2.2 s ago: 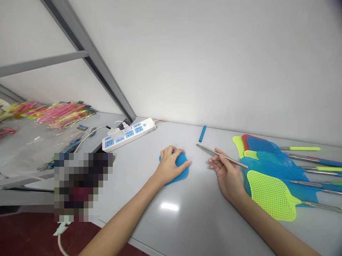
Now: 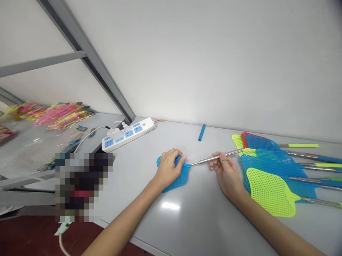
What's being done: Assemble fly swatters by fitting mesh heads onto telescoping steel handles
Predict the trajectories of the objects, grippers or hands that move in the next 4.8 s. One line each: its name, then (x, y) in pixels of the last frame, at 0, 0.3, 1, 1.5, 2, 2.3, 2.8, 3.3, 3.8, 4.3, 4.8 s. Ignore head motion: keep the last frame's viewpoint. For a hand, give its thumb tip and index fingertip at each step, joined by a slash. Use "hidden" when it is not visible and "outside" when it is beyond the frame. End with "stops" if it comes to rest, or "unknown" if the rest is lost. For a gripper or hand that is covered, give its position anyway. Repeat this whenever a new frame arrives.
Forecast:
blue mesh swatter head: (173, 174) (175, 178) (176, 181) (177, 180) (185, 164) (188, 168) (190, 173) (194, 181) (194, 181) (191, 176) (192, 177)
telescoping steel handle: (217, 157) (219, 158) (222, 160) (221, 159) (233, 159) (235, 159) (234, 160) (236, 163) (236, 163) (235, 160) (244, 169)
left hand: (185, 156)/(184, 160) (185, 159)/(184, 163) (187, 161)/(186, 166) (188, 160)/(187, 163) (179, 151)/(177, 145) (187, 157)/(192, 157) (191, 160)/(195, 161) (195, 165)/(198, 165) (195, 165)/(198, 166) (192, 162)/(198, 164) (193, 163)/(197, 164)
right hand: (222, 153)/(215, 155) (224, 154)/(216, 156) (226, 157)/(219, 162) (224, 156)/(216, 159) (242, 155)/(231, 157) (242, 154)/(233, 158) (240, 155)/(233, 160) (240, 156)/(234, 164) (237, 156)/(233, 164) (237, 155)/(231, 161) (232, 155)/(231, 170)

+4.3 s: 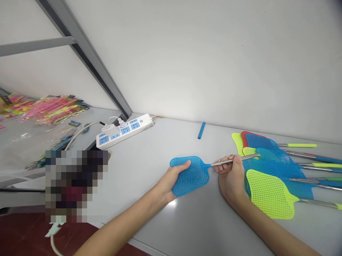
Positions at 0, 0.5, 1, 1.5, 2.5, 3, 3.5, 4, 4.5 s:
telescoping steel handle: (235, 160) (245, 169) (245, 169) (245, 169) (244, 168) stops
left hand: (191, 161)/(197, 163) (193, 162)/(196, 163) (192, 162)/(196, 163) (191, 162)/(195, 163) (185, 154)/(193, 162) (181, 153)/(189, 160) (179, 152)/(191, 159) (179, 152)/(191, 159) (182, 154)/(191, 160)
right hand: (237, 155)/(231, 161) (233, 155)/(231, 169) (226, 158)/(229, 174) (226, 158)/(229, 174) (225, 157)/(228, 172) stops

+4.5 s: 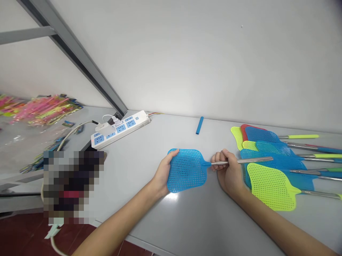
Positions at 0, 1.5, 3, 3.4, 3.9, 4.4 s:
blue mesh swatter head: (187, 170) (187, 170) (187, 170) (188, 172) (188, 171) (187, 161)
left hand: (179, 151)/(189, 156) (180, 151)/(189, 157) (181, 152)/(190, 156) (187, 156)/(195, 158) (182, 151)/(193, 157) (182, 154)/(189, 159)
right hand: (224, 150)/(227, 166) (223, 150)/(226, 166) (224, 150)/(226, 166) (225, 150)/(227, 167) (217, 154)/(219, 172) (217, 153)/(220, 170)

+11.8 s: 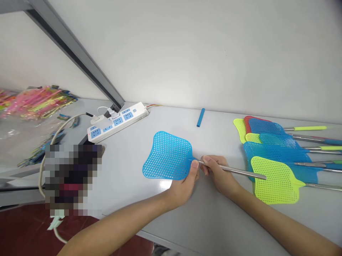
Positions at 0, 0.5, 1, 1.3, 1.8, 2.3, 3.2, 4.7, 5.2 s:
blue mesh swatter head: (169, 156) (169, 156) (169, 157) (169, 158) (167, 153) (162, 149) (157, 155) (158, 160) (158, 153)
left hand: (196, 161)/(194, 181) (196, 162)/(195, 180) (196, 162)/(195, 181) (196, 164)/(195, 183) (193, 158)/(192, 178) (188, 155)/(189, 174) (195, 157)/(191, 170) (195, 156)/(189, 175) (190, 152)/(186, 171)
right hand: (204, 157)/(207, 175) (205, 157)/(208, 175) (205, 158)/(208, 176) (205, 159)/(210, 177) (208, 158)/(214, 175) (209, 157)/(215, 174) (204, 159)/(207, 178) (205, 159)/(210, 177) (207, 157)/(214, 174)

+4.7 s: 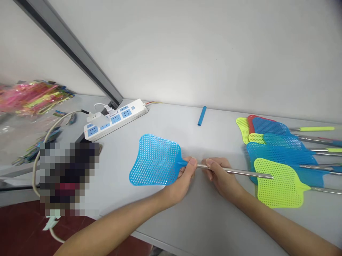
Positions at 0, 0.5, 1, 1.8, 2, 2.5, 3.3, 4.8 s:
blue mesh swatter head: (157, 161) (156, 153) (153, 148) (152, 152) (153, 150) stops
left hand: (195, 157)/(189, 176) (190, 153)/(186, 172) (187, 147)/(182, 166) (187, 149)/(182, 166) (182, 147)/(182, 164) (183, 146)/(179, 163) (182, 147)/(179, 162) (188, 149)/(188, 169)
right hand: (206, 160)/(211, 178) (208, 158)/(215, 176) (211, 155)/(220, 172) (212, 156)/(217, 173) (212, 155)/(216, 173) (212, 155)/(215, 174) (211, 155)/(214, 174) (209, 155)/(211, 173)

